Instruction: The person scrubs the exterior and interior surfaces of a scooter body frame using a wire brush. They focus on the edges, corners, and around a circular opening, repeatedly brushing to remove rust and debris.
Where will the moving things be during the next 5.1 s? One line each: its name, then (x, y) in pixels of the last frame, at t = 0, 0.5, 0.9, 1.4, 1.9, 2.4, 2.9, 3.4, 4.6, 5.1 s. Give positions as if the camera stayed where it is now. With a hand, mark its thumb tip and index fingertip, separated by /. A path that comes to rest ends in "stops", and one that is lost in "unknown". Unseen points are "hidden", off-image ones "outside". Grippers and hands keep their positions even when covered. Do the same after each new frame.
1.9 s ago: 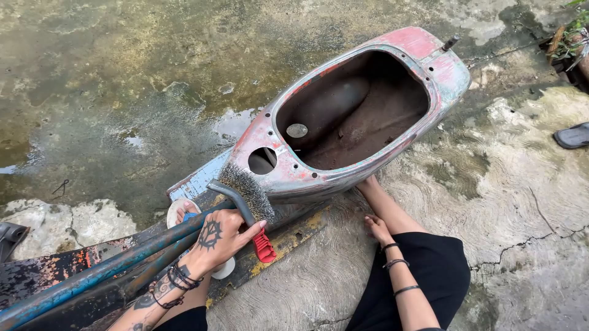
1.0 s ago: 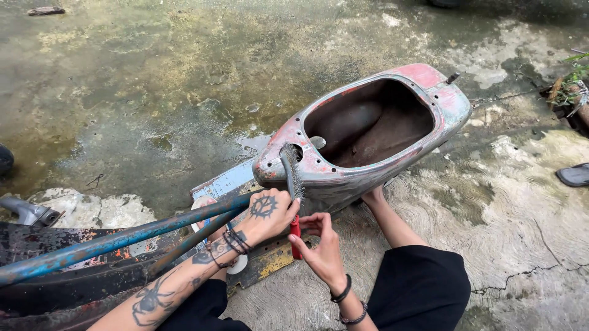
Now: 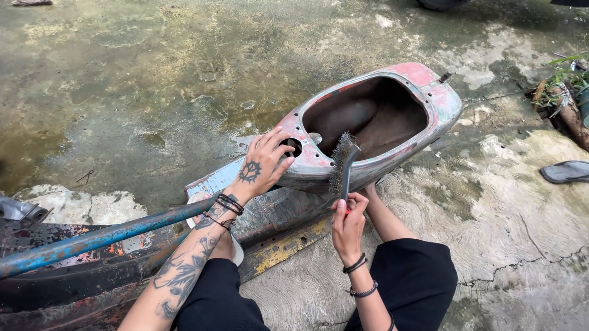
wire brush with red handle: (343, 182) (342, 181) (335, 167) (336, 179) (333, 185) (330, 164) (329, 183) (332, 154) (342, 192) (338, 193)
left hand: (294, 157)/(292, 152) (288, 152)/(291, 162) (288, 156)/(287, 160) (286, 155)/(285, 160) stops
right hand: (343, 201)/(347, 197) (337, 196)/(344, 190) (340, 192)/(339, 180) (339, 193)/(328, 201) (334, 199)/(322, 215) (333, 184)/(323, 204) (330, 198)/(321, 218) (334, 175)/(325, 197) (343, 206)/(331, 226) (338, 209)/(329, 230)

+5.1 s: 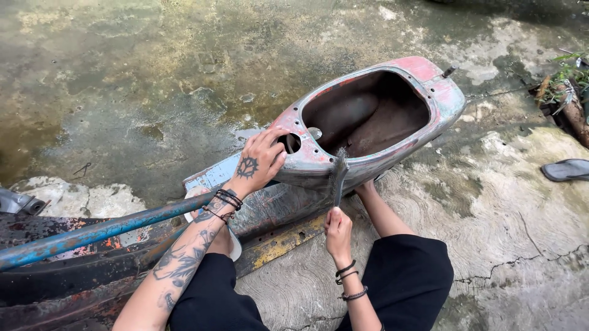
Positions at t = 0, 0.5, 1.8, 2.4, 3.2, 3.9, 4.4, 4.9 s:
wire brush with red handle: (338, 191) (337, 183) (328, 189) (333, 155) (322, 192) (331, 173) (326, 169) (326, 161)
right hand: (338, 207)/(328, 228) (338, 202)/(327, 223) (330, 206)/(320, 228) (335, 175)/(323, 197) (322, 207)/(313, 229) (331, 191)/(320, 213) (326, 187)/(317, 211) (327, 180)/(317, 205)

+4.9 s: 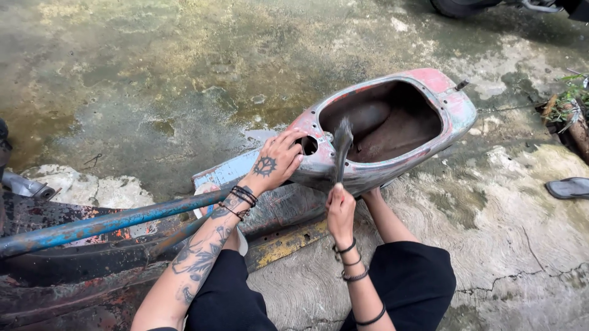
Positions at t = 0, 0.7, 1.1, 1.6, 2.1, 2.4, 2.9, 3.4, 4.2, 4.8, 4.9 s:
wire brush with red handle: (340, 165) (330, 197) (333, 184) (333, 186) (333, 196) (348, 166) (369, 164) (371, 165) (354, 182) (434, 184) (441, 194)
right hand: (340, 183)/(329, 208) (332, 210)/(324, 231) (332, 200)/(324, 221) (333, 203)/(322, 226) (333, 209)/(323, 232) (349, 184)/(333, 206) (368, 179)/(348, 199) (371, 181)/(352, 202) (356, 198)/(348, 223) (435, 190)/(420, 213) (444, 199)/(427, 216)

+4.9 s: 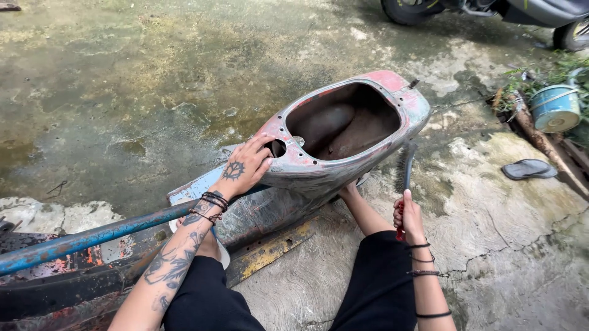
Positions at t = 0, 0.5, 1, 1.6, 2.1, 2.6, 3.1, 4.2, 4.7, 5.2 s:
wire brush with red handle: (405, 186) (363, 153) (299, 140) (293, 126) (245, 170) (236, 187) (236, 185) (239, 209) (239, 181) (239, 179)
left hand: (271, 160)/(268, 161) (276, 166)/(273, 157) (276, 165)/(273, 150) (267, 134)/(258, 119) (242, 145)/(236, 154) (227, 157)/(229, 165) (224, 153)/(227, 170) (225, 186)/(229, 196) (231, 158)/(230, 174) (232, 156)/(232, 171)
right hand: (408, 190)/(395, 207) (369, 167)/(369, 167) (309, 160)/(302, 143) (303, 148)/(302, 126) (297, 169)/(308, 139) (314, 146)/(319, 130) (310, 145)/(314, 134) (309, 149)/(311, 138) stops

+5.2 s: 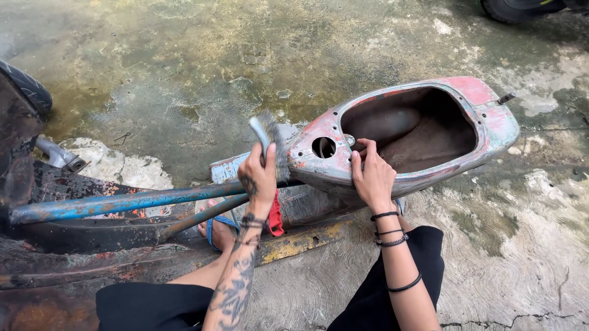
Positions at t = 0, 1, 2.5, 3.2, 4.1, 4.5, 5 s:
wire brush with red handle: (274, 171) (270, 184) (273, 195) (279, 200) (312, 212) (290, 199) (314, 173)
left hand: (272, 146)/(269, 160) (268, 153)/(266, 170) (264, 164)/(267, 182) (264, 173)/(268, 187) (298, 195)/(301, 208) (274, 180)/(279, 193) (315, 147)/(306, 168)
right hand: (356, 154)/(359, 143) (356, 155)/(359, 144) (356, 156)/(357, 146) (357, 157)/(357, 149) (356, 159)/(357, 149) (356, 161)/(356, 152) (370, 160)/(371, 150)

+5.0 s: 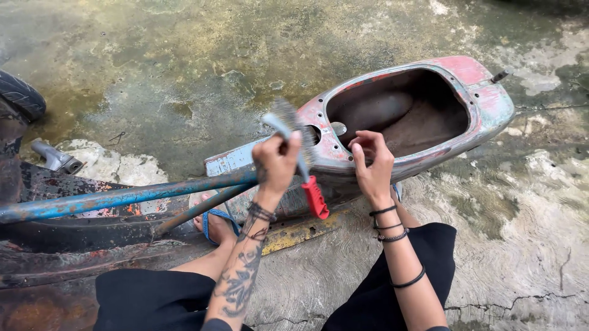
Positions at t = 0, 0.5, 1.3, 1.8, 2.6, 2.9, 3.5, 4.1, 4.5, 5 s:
wire brush with red handle: (300, 161) (325, 165) (325, 177) (317, 204) (319, 223) (321, 224) (319, 225) (316, 226) (305, 226) (267, 218)
left hand: (299, 134)/(292, 156) (331, 133)/(309, 148) (283, 147)/(280, 129) (285, 149)/(285, 135) (335, 171)/(305, 133) (325, 168)/(306, 140) (286, 168)/(293, 141) (249, 135)/(273, 112) (249, 135)/(249, 133) (240, 137)/(237, 142)
right hand: (356, 145)/(357, 134) (317, 184)/(346, 170) (326, 193)/(311, 215) (319, 218)/(304, 237) (320, 239)/(311, 256) (322, 239)/(313, 257) (321, 240)/(312, 258) (318, 240)/(310, 259) (304, 241)/(302, 251) (263, 246)/(268, 243)

